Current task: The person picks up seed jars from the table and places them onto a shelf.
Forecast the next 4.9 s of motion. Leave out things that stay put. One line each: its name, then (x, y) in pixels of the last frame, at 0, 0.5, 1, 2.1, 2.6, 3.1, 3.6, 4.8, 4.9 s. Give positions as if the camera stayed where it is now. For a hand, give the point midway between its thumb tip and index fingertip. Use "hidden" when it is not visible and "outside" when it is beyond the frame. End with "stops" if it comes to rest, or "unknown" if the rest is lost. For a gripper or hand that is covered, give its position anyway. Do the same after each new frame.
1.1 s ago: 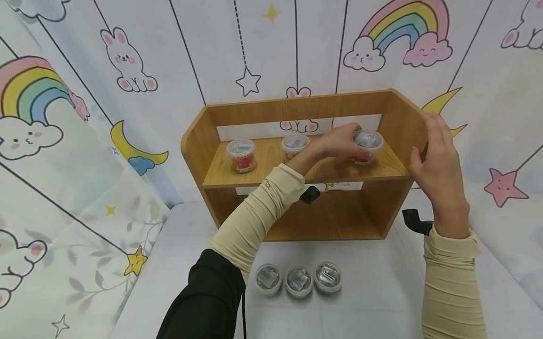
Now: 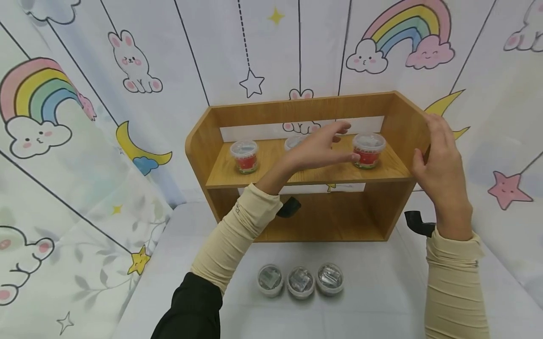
clear seed jar with yellow label: (271, 280) (271, 280) (271, 280) (271, 280) (271, 280) (271, 280) (270, 277) (262, 235) (261, 230)
left hand: (358, 142) (340, 166) (317, 192) (274, 247) (272, 258) (271, 271) (271, 278) (264, 237) (263, 231)

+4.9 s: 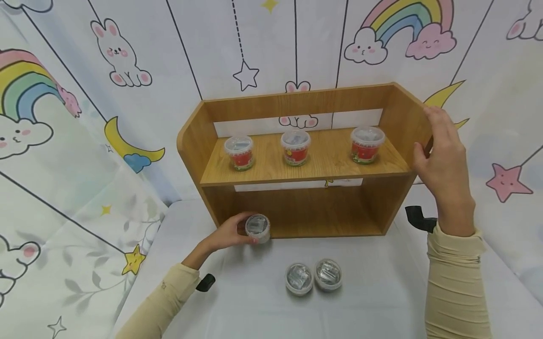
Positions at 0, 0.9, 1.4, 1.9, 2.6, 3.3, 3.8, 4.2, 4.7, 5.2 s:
clear seed jar with yellow label: (258, 228) (249, 211) stops
left hand: (260, 229) (253, 211) (253, 211) (252, 212) (253, 214) (275, 237) (289, 265) (297, 279) stops

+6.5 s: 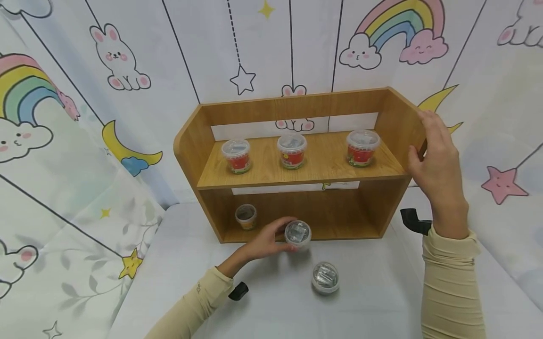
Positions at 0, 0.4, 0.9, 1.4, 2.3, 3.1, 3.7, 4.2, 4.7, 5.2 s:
clear seed jar with yellow label: (298, 234) (296, 226) (295, 218) (292, 215) stops
left hand: (299, 236) (297, 225) (296, 218) (293, 213) (292, 214) (291, 217) (305, 237) (318, 263) (327, 277) (328, 279)

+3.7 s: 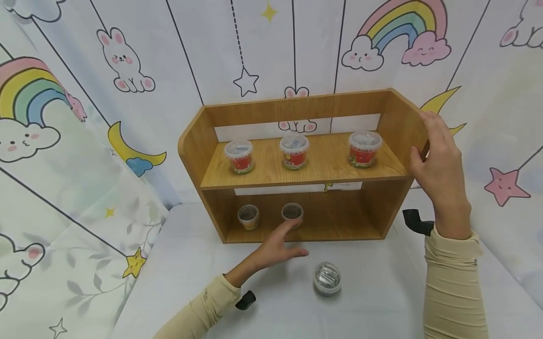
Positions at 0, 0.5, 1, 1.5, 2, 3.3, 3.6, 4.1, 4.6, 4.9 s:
clear seed jar with yellow label: (327, 279) (327, 279) (327, 279) (327, 278) (328, 278) (350, 240) (350, 230) (353, 217) (350, 212) (347, 212)
left hand: (307, 238) (320, 263) (329, 278) (330, 280) (332, 279) (354, 241) (354, 231) (358, 215) (354, 210) (352, 210)

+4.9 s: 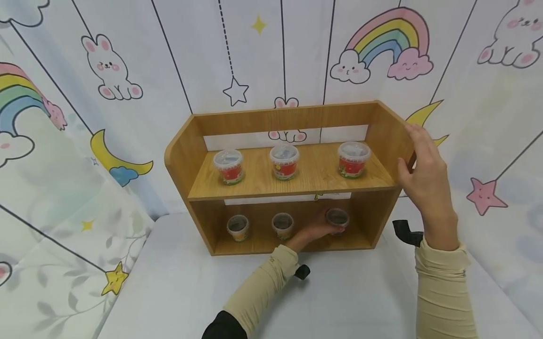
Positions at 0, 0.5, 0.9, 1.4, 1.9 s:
left hand: (342, 218) (340, 217) (338, 215) (327, 221) unknown

